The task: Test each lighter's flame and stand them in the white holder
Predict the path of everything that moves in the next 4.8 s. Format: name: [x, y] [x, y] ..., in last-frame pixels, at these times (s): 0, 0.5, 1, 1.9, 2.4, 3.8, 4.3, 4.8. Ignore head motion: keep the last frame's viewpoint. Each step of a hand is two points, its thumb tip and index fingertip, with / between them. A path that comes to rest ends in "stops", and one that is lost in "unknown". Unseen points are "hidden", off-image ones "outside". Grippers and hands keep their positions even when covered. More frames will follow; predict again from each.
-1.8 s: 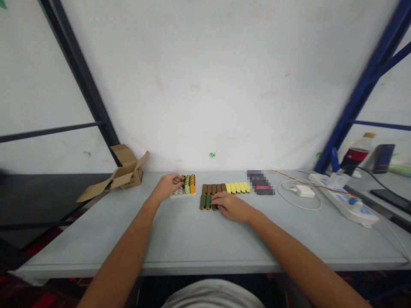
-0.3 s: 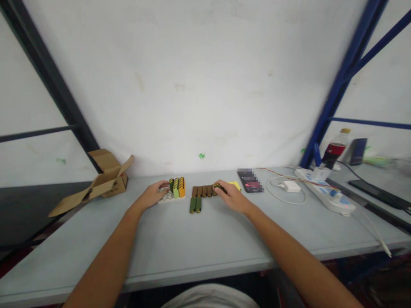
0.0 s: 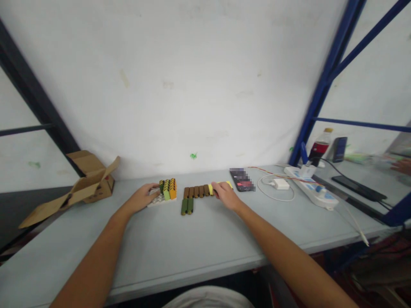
dark green lighter: [216, 192] [213, 189] [214, 186] [217, 189] [217, 190] [157, 190] [162, 193] [162, 191]
right hand: [212, 181]/[218, 196] [212, 185]/[211, 193] [206, 188]/[209, 188] [214, 178]/[217, 185] [216, 183]/[218, 183] [202, 197]/[204, 203] [202, 210]/[186, 211] [194, 215]/[193, 213]

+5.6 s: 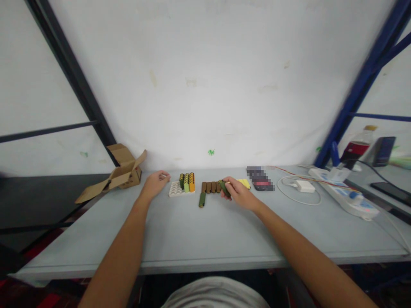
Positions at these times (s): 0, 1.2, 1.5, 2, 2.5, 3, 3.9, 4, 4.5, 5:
dark green lighter: [225, 189] [237, 185] [235, 185] [235, 186] [235, 189] [232, 190] [229, 193] [230, 193] [231, 191] [225, 188]
left hand: [171, 177]/[170, 178] [173, 178]/[172, 180] [173, 178]/[172, 180] [174, 178]/[173, 180] [174, 179]/[174, 180] [174, 179]/[174, 181] [175, 179]/[174, 181] [175, 179]/[175, 181] [173, 178]/[173, 179] [218, 192]/[218, 183]
right hand: [223, 185]/[222, 190] [233, 175]/[236, 190] [235, 179]/[235, 181] [236, 179]/[235, 179] [232, 180]/[232, 182] [231, 178]/[230, 185] [231, 187]/[229, 185] [231, 187]/[229, 185] [229, 183]/[230, 183] [222, 196]/[225, 183]

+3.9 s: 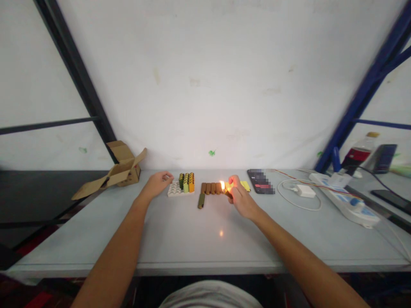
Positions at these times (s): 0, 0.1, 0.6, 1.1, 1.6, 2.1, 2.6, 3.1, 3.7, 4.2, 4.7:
dark green lighter: [229, 194] [230, 194] [231, 193] [225, 189] [193, 174] [175, 178] [180, 186] stops
dark green lighter: [201, 201] [201, 201] [201, 201] [201, 201] [201, 201] [201, 201] [201, 201] [207, 208] [233, 185] [246, 188] [257, 199]
left hand: [174, 178]/[173, 180] [174, 178]/[174, 180] [173, 177]/[172, 178] [217, 193]/[218, 183] [193, 176]/[193, 174] [176, 178]/[174, 178] [183, 188]/[180, 188] [177, 185]/[177, 185] [169, 173]/[168, 175] [171, 173]/[170, 175] [173, 171]/[171, 173]
right hand: [231, 188]/[229, 186] [231, 188]/[229, 187] [229, 184]/[230, 185] [222, 197]/[225, 184] [224, 189]/[228, 174] [223, 192]/[225, 189] [219, 202]/[209, 200] [211, 211]/[204, 213] [239, 172]/[229, 187] [258, 169]/[251, 198] [257, 175]/[254, 207]

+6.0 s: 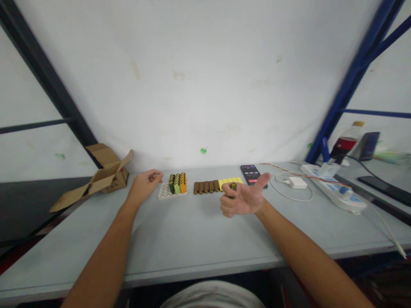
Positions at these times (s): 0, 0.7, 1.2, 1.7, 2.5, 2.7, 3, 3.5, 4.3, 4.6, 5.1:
dark green lighter: [233, 187] [232, 181] [234, 177] [241, 174] [233, 176] [233, 179] [233, 179] [218, 187] [163, 179] [169, 188] [172, 188]
left hand: [164, 174]/[163, 177] [164, 174]/[163, 177] [164, 174]/[163, 177] [166, 175]/[165, 177] [166, 175]/[166, 177] [168, 176]/[166, 178] [167, 176]/[166, 178] [199, 186]/[200, 184] [169, 181]/[163, 183] [174, 190]/[168, 190] [175, 190]/[167, 190]
right hand: [265, 170]/[237, 193] [229, 170]/[232, 188] [233, 171]/[231, 179] [238, 166]/[238, 177] [230, 167]/[233, 179] [230, 171]/[231, 178] [231, 172]/[231, 174] [214, 195]/[220, 182] [218, 185]/[219, 181] [236, 167]/[226, 173] [274, 171]/[240, 188]

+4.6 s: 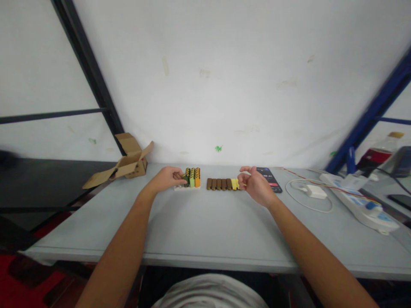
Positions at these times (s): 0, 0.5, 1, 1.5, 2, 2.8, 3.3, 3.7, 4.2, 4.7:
yellow lighter: hidden hidden hidden hidden [253, 183] [257, 198] [257, 169] [255, 177] [251, 180] [248, 182]
left hand: [189, 183]/[183, 182] [190, 182]/[182, 181] [190, 183]/[182, 181] [191, 186]/[182, 183] [179, 169]/[177, 174] [182, 171]/[179, 176] stops
right hand: [253, 166]/[241, 172] [295, 175]/[256, 188] [284, 171]/[247, 186] [275, 166]/[249, 175] [260, 188]/[250, 183] [261, 209]/[253, 201] [258, 165]/[255, 167] [252, 169]/[256, 171] [251, 173]/[251, 171] [248, 178]/[248, 174]

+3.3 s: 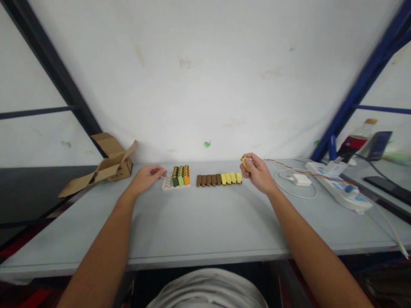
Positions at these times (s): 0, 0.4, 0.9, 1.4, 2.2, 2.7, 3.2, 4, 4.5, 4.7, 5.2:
yellow lighter: [245, 163] [243, 171] [240, 174] [237, 176] [234, 176] [203, 181] [167, 168] [171, 169] stops
left hand: [169, 171]/[166, 176] [170, 172]/[167, 176] [170, 173]/[168, 177] [170, 173]/[169, 177] [173, 166]/[173, 169] [202, 179]/[202, 178] [169, 169]/[168, 170] [172, 172]/[171, 172] [173, 176]/[172, 173] stops
right hand: [245, 159]/[243, 162] [239, 163]/[244, 165] [239, 168]/[239, 166] [236, 172]/[236, 169] [234, 169]/[235, 167] [210, 189]/[212, 175] [232, 170]/[234, 172] [274, 159]/[251, 177] [280, 163]/[252, 184] [284, 163]/[254, 186] [296, 151]/[256, 160]

